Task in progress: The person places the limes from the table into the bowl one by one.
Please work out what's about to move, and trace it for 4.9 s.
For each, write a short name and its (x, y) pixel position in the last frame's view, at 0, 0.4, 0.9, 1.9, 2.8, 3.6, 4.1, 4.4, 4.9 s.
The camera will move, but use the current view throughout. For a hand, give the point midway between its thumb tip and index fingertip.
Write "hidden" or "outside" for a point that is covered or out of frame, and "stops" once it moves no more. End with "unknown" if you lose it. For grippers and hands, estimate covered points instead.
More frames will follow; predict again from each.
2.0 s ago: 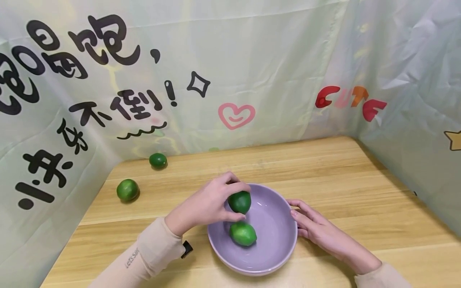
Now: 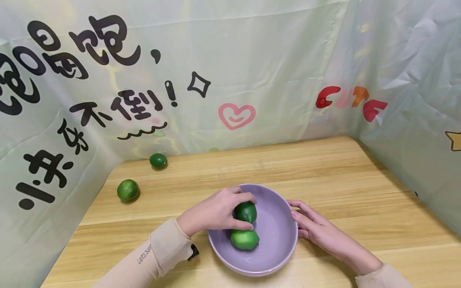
dark green lime: (245, 212) (246, 215) (247, 216) (247, 218) (251, 221) stops
left hand: (258, 218) (259, 221) (260, 222) (260, 223) (261, 223) (256, 213) (244, 196) (237, 188) (224, 177)

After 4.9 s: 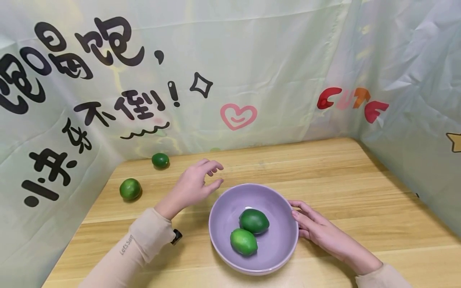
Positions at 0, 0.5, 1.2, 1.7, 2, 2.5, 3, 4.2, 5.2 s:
left hand: (226, 177) (207, 166) (189, 162) (180, 160) (176, 158) (173, 158) (171, 157) (169, 157) (172, 164)

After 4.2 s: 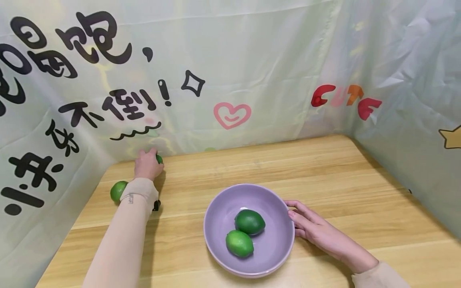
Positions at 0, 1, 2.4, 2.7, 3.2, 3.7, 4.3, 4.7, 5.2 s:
dark green lime: (155, 161) (157, 163) (160, 165) (165, 166) (173, 167) (178, 168) (183, 167) (185, 166) (187, 166)
left hand: (162, 158) (165, 165) (169, 167) (173, 168) (181, 169) (185, 169) (191, 169) (193, 168) (196, 168)

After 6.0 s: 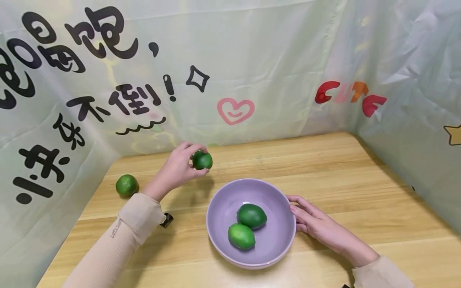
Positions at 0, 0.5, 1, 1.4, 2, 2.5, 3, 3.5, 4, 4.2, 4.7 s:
dark green lime: (202, 161) (209, 161) (217, 165) (227, 171) (237, 182) (246, 191) (256, 201) (264, 210) (268, 215) (269, 218) (268, 222)
left hand: (210, 163) (217, 164) (226, 169) (235, 176) (246, 188) (256, 196) (266, 208) (273, 218) (278, 223) (278, 224) (277, 230)

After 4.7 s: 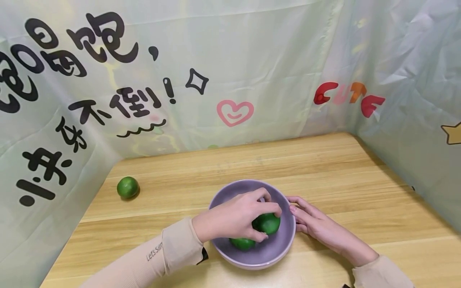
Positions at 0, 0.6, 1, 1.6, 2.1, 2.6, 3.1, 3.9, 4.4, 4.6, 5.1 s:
left hand: (276, 230) (273, 236) (269, 236) (269, 235) (270, 235) (268, 230) (258, 216) (233, 192) (219, 182) (211, 178) (192, 171)

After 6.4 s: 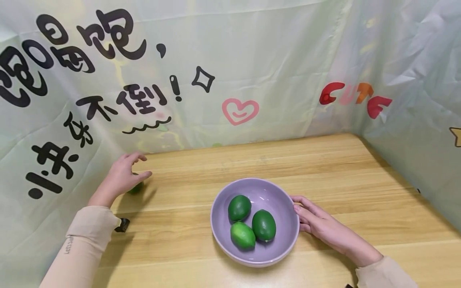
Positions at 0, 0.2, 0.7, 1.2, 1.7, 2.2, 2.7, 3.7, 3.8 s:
round yellowish-green lime: (133, 184) (133, 184) (133, 184) (134, 181) (134, 181) (134, 181) (136, 181) (150, 173) (151, 172)
left hand: (151, 167) (148, 168) (144, 174) (142, 178) (142, 179) (142, 180) (145, 179) (160, 172) (161, 171)

